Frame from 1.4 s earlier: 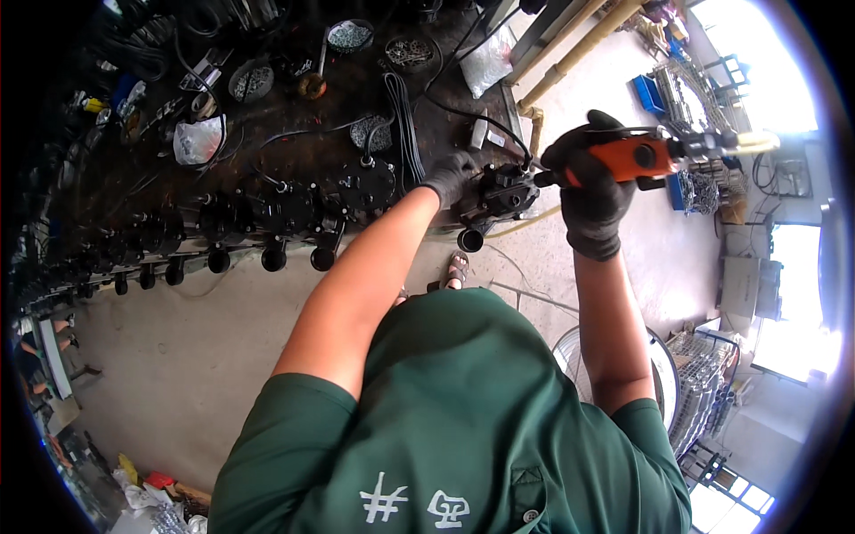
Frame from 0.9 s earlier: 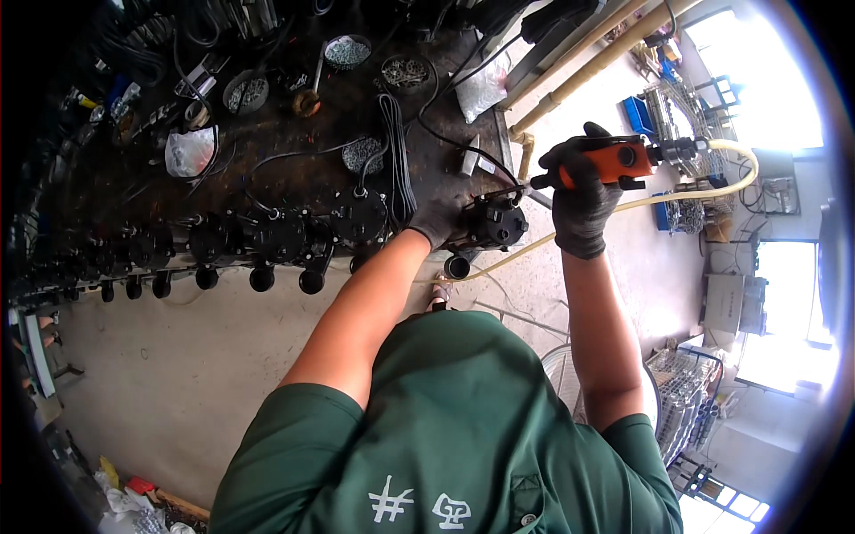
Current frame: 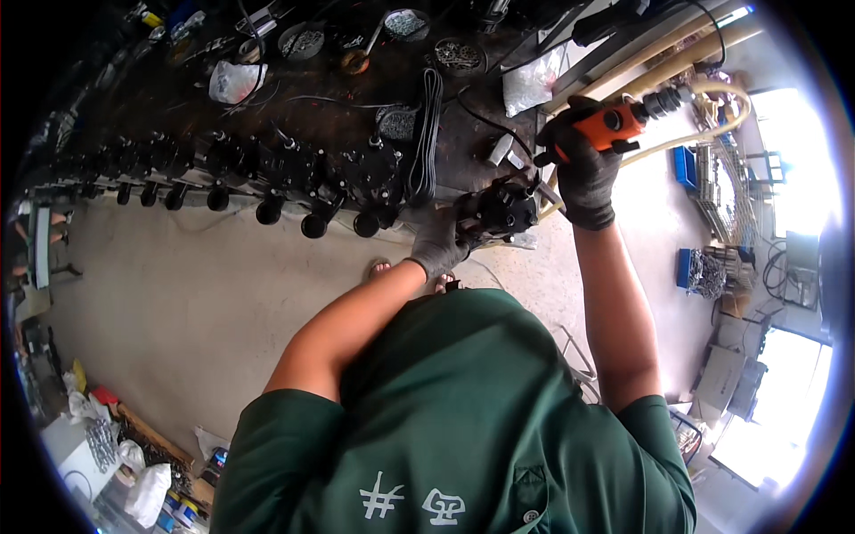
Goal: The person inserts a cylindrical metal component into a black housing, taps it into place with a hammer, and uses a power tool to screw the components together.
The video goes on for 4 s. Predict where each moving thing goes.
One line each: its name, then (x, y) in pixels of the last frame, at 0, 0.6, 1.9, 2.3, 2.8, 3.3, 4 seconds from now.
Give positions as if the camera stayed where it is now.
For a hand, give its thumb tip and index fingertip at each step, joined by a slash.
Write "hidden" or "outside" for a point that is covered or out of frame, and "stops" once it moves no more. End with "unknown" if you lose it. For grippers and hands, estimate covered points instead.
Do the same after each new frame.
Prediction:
orange pneumatic screwdriver: (598, 131) (668, 219) (591, 182) (587, 175) (608, 118) (566, 107) (674, 147)
black pump housing assembly: (500, 211) (490, 192) (486, 190) (486, 189) (497, 185) (493, 186) (456, 203)
left hand: (473, 231)/(467, 201) (462, 228)/(459, 215) (465, 228)/(461, 212) (465, 227)/(461, 214) (477, 216)/(475, 194) (481, 213)/(477, 186) (468, 235)/(447, 198)
right hand: (563, 130)/(571, 105) (645, 224)/(647, 167) (546, 207)/(546, 176) (546, 202)/(540, 166) (553, 133)/(552, 117) (522, 123)/(531, 101) (677, 139)/(657, 128)

